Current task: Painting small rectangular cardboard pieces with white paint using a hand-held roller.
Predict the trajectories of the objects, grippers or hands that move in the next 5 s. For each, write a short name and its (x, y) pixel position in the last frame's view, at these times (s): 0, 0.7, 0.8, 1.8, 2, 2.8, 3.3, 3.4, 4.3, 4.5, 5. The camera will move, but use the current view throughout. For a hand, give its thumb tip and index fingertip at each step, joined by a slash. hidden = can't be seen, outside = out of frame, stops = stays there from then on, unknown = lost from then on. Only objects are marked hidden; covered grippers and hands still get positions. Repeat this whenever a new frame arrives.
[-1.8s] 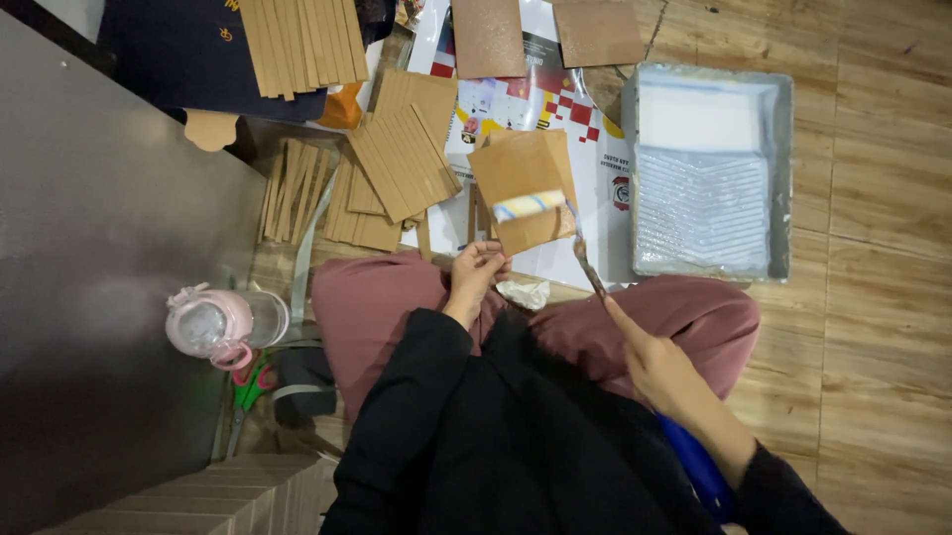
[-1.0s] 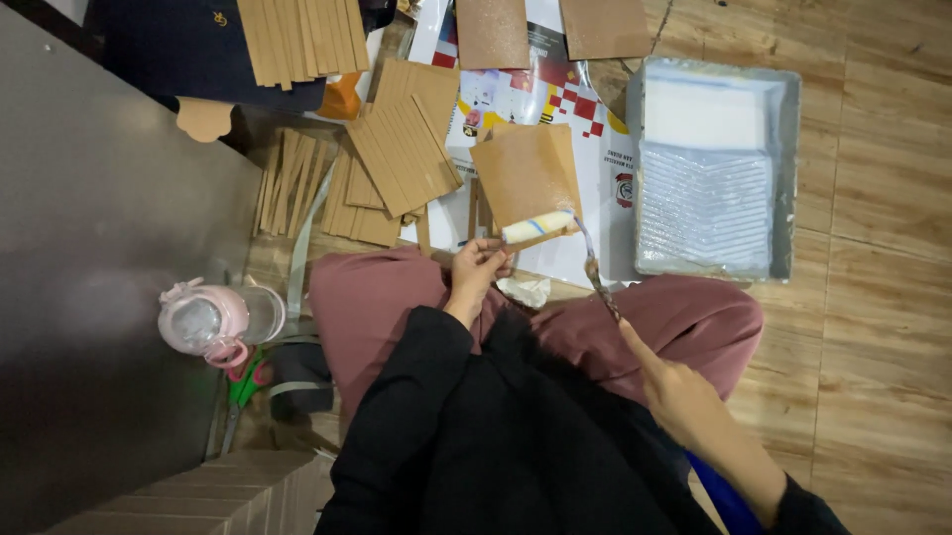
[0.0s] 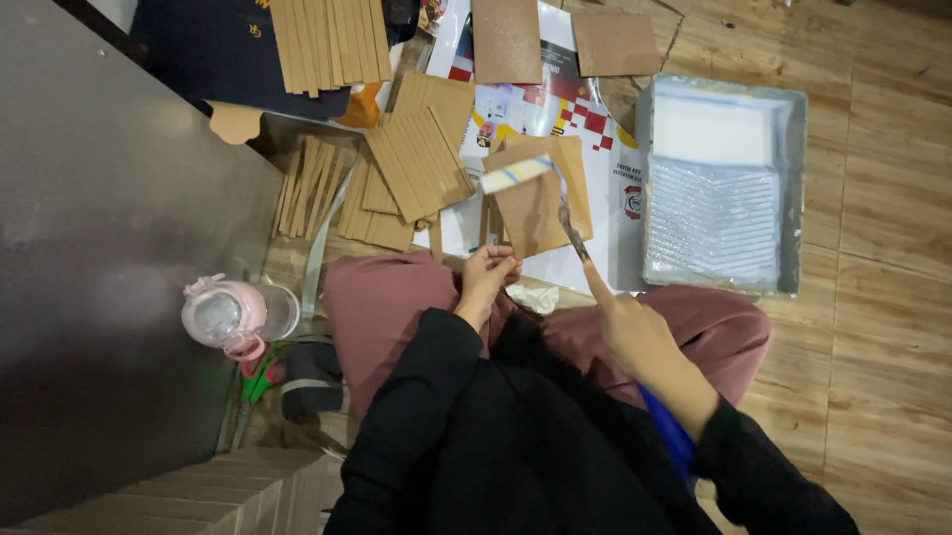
paint roller with blue handle: (582, 253) (612, 325) (608, 320) (643, 308) (632, 307) (640, 305) (645, 348) (651, 347) (613, 239) (620, 262) (612, 235)
left hand: (514, 260)/(509, 253) (477, 247)/(479, 238) (468, 245)/(475, 236) (514, 256)/(508, 249) (512, 256)/(512, 255) (509, 255)/(505, 248) stops
right hand: (611, 318)/(587, 267) (647, 399)/(624, 342) (649, 391)/(620, 334) (672, 353)/(646, 301) (664, 354)/(638, 315) (669, 352)/(646, 310) (676, 398)/(651, 352) (681, 399)/(658, 350) (631, 269)/(608, 235) (644, 298)/(617, 265) (635, 268)/(611, 235)

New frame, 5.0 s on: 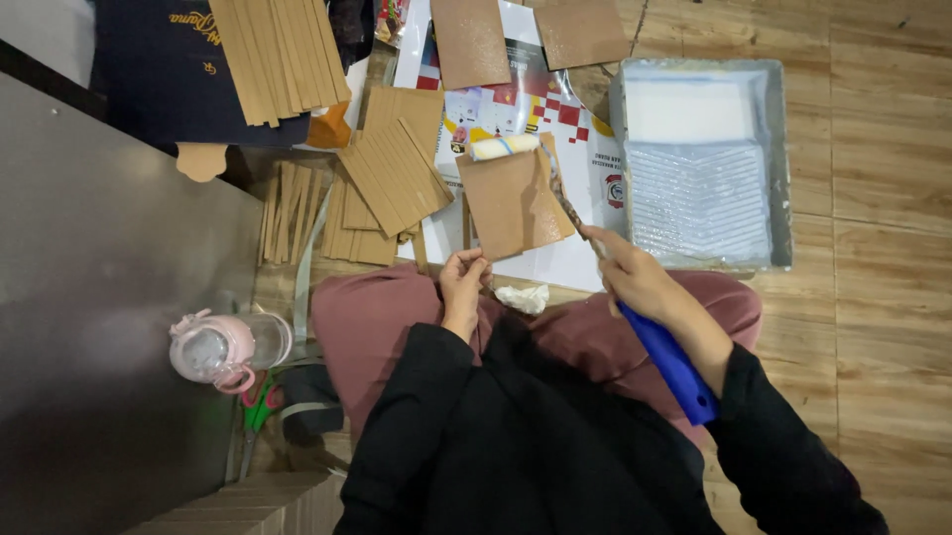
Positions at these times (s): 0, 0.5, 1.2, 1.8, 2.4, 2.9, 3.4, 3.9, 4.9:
paint roller with blue handle: (583, 232) (612, 316) (590, 297) (600, 324) (588, 323) (633, 329) (595, 271) (591, 255) (622, 341)
left hand: (485, 262)/(482, 253) (483, 262)/(480, 253) (464, 256)/(467, 247) (433, 255)/(447, 243) (416, 263)/(437, 243) (467, 256)/(466, 254) (486, 261)/(478, 249) stops
right hand: (609, 263)/(583, 232) (649, 364)/(618, 328) (632, 354)/(597, 310) (640, 385)/(612, 335) (627, 388)/(595, 339) (667, 375)/(638, 332) (619, 303)/(596, 266) (619, 291)/(593, 255) (653, 387)/(627, 340)

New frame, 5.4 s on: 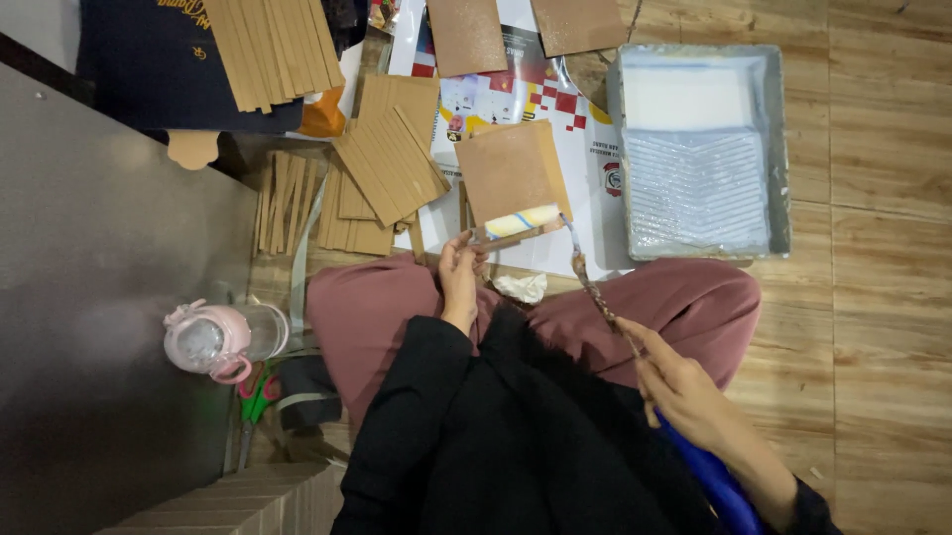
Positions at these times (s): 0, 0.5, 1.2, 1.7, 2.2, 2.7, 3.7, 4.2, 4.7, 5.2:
paint roller with blue handle: (610, 317) (563, 248) (784, 248) (740, 263) stops
rectangular cardboard piece: (506, 184) (505, 187) (507, 185) (507, 185) (506, 186) (507, 187) (516, 194) (517, 190) (519, 194) (530, 196)
left hand: (469, 251)/(470, 234) (466, 253)/(460, 234) (477, 246)/(475, 237) (479, 250)/(475, 236) (479, 251)/(472, 230) (481, 253)/(473, 226) (487, 267)/(480, 238) (489, 270)/(482, 239) (493, 270)/(486, 240) (495, 262)/(492, 233)
right hand: (641, 361)/(615, 319) (581, 288)/(561, 251) (780, 273)/(787, 239) (776, 266)/(785, 244) (602, 220)/(592, 215) (580, 231)/(568, 233) (575, 242)/(567, 237) (580, 244)/(573, 237) (587, 244)/(579, 234) (592, 244)/(585, 236)

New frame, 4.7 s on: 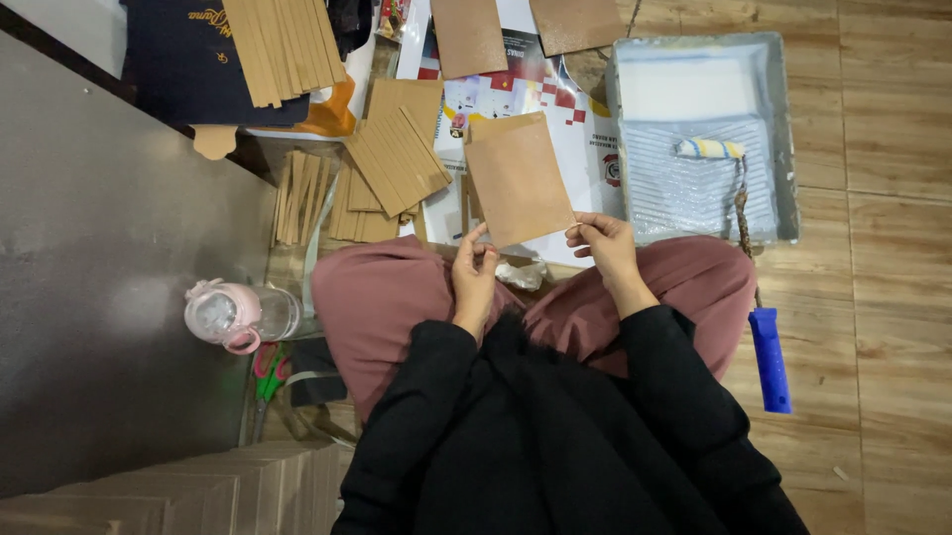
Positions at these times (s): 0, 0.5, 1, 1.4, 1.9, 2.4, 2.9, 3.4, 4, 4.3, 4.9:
rectangular cardboard piece: (519, 184) (531, 188) (530, 189) (535, 191) outside outside stops
rectangular cardboard piece: hidden hidden outside outside outside outside outside (552, 39) (536, 175) (524, 206) (522, 200)
left hand: (489, 254)/(482, 224) (493, 247)/(489, 219) (491, 240)/(486, 213) (491, 231)/(484, 205) (455, 122)/(451, 109) (463, 98)/(464, 90) (457, 74)/(460, 63) (452, 76)/(458, 70) (485, 221)/(488, 218) (503, 255)/(501, 252) (497, 252)/(497, 244)
right hand: (582, 228)/(575, 219) (585, 227)/(580, 220) (581, 216)/(577, 209) (592, 205)/(587, 199) outside outside outside outside (580, 155)/(588, 169) (556, 231)/(561, 238) (800, 284)/(827, 282)

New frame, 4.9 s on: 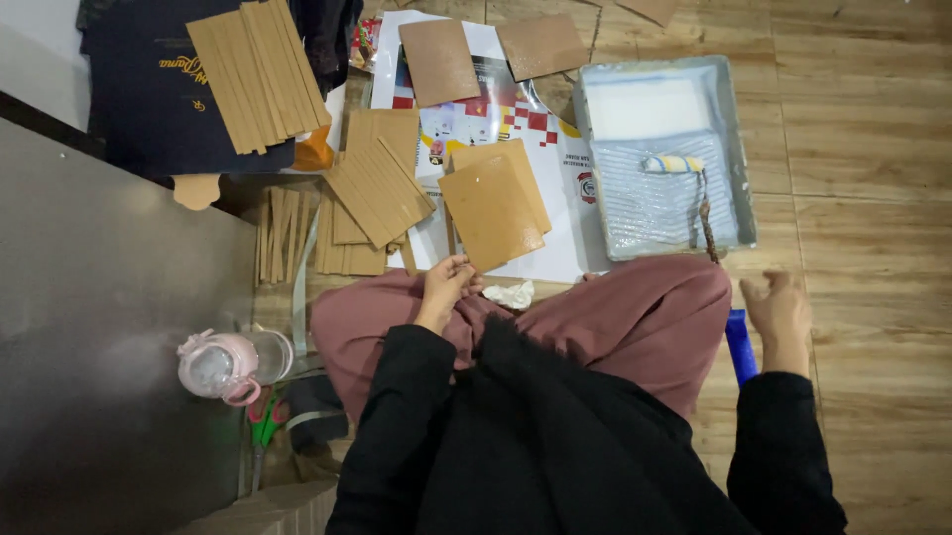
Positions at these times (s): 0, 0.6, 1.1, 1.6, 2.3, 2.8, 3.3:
paint roller with blue handle: (712, 253) (709, 251) (723, 262) (691, 212) (746, 240) (645, 254) (606, 310)
right hand: (744, 278)/(767, 274) (716, 286)/(722, 263) (763, 289)/(739, 262) (722, 234)/(700, 210) (794, 264)/(759, 238) (683, 315)/(660, 268) (618, 364)/(596, 315)

